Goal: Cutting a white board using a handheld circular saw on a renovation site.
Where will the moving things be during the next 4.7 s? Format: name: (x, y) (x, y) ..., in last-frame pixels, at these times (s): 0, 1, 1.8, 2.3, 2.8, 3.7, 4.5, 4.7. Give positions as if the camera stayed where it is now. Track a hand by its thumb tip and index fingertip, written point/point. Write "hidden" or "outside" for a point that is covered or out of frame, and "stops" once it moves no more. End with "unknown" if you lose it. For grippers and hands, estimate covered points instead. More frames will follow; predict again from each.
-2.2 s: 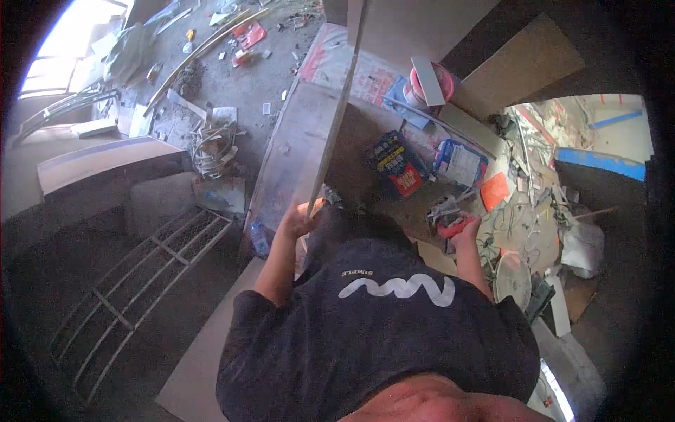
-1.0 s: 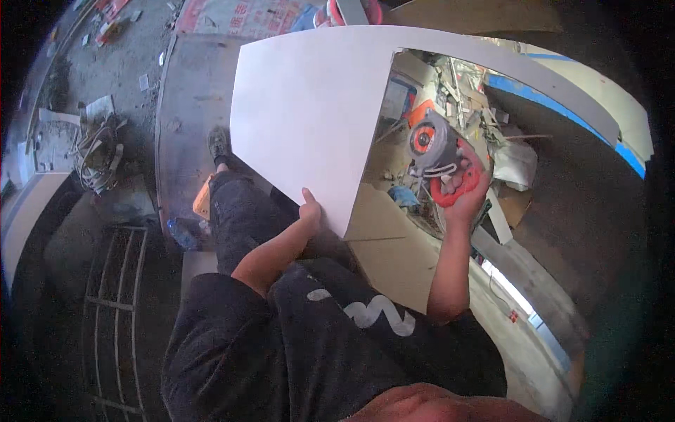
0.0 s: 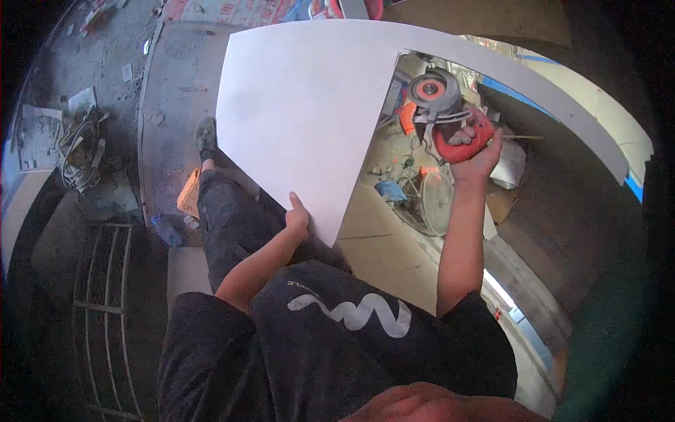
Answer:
red and gray circular saw: (446, 112) (444, 93) (435, 95) (429, 94) (432, 94) (428, 91) (452, 103) (445, 93)
right hand: (499, 129)/(472, 109) (491, 111)/(472, 99) (479, 110)/(464, 98) (456, 102)/(456, 109) (459, 103)/(457, 114) (458, 97)/(459, 110) (500, 125)/(477, 108) (493, 121)/(469, 100)

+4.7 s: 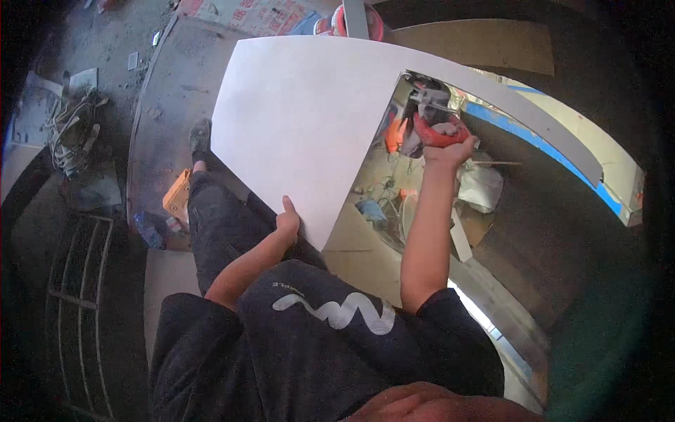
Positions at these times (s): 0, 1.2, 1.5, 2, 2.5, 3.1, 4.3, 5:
red and gray circular saw: (433, 112) (418, 111) (420, 110) (424, 130) (429, 117) (422, 107) stops
right hand: (475, 137)/(455, 118) (456, 140)/(444, 122) (455, 136)/(446, 121) (458, 148)/(450, 134) (453, 134)/(452, 137) (447, 118)/(448, 121) (442, 117)/(444, 117) (441, 118)/(444, 114)

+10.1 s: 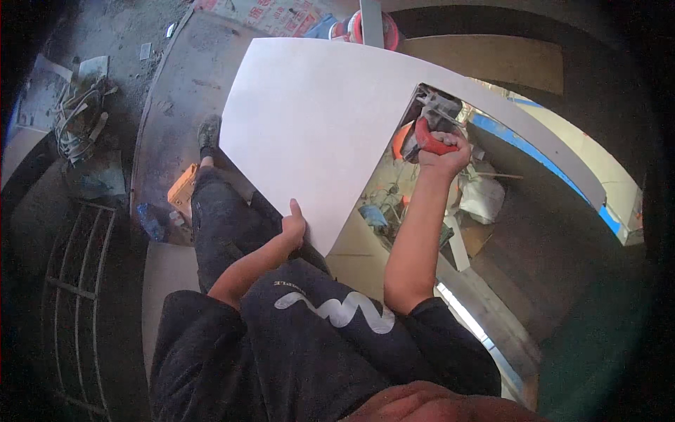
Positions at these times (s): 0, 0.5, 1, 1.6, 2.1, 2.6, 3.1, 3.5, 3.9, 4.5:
red and gray circular saw: (432, 124) (434, 125) (436, 125) (428, 195) (419, 205) (432, 173) (432, 151) stops
left hand: (293, 200)/(299, 223) (293, 200)/(298, 223) (294, 199)/(297, 222) (287, 195)/(291, 214) (287, 195)/(293, 211) (299, 198)/(302, 216) stops
right hand: (454, 136)/(457, 127) (454, 134)/(457, 133) (457, 136)/(460, 139) (464, 211)/(448, 197) (455, 220)/(439, 202) (462, 189)/(453, 169) (468, 167)/(457, 148) (472, 163)/(455, 143) (473, 163)/(456, 143) (477, 160)/(455, 141)

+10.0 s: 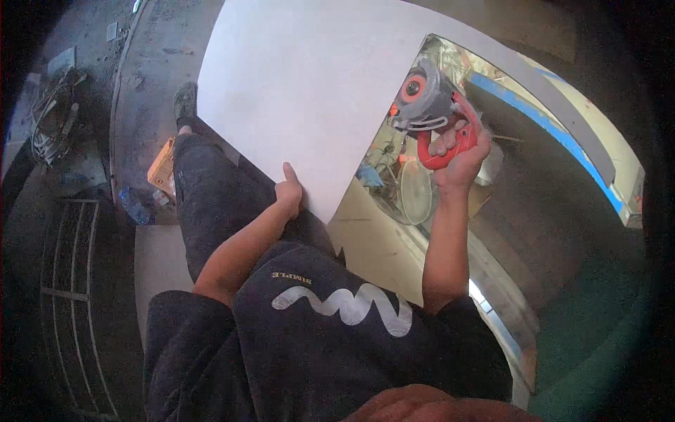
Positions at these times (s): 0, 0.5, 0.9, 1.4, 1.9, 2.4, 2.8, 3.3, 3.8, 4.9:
white L-shaped board: (319, 87) (320, 86) (318, 84) (322, 83) (326, 83) (326, 80) (330, 80) (330, 80) (326, 79) (332, 80)
red and gray circular saw: (431, 109) (432, 112) (430, 113) (430, 118) (432, 121) (431, 124) (432, 128) (432, 133) (427, 135) (429, 146)
left hand: (287, 164)/(289, 189) (287, 162)/(292, 188) (288, 163)/(292, 187) (290, 161)/(291, 184) (291, 160)/(293, 185) (294, 158)/(296, 184) stops
right hand: (481, 125)/(460, 103) (483, 128)/(459, 105) (482, 128)/(456, 107) (480, 133)/(456, 111) (479, 134)/(455, 113) (477, 135)/(456, 115) (479, 141)/(454, 119) (471, 141)/(456, 127) (474, 148)/(453, 130) (471, 158)/(450, 138)

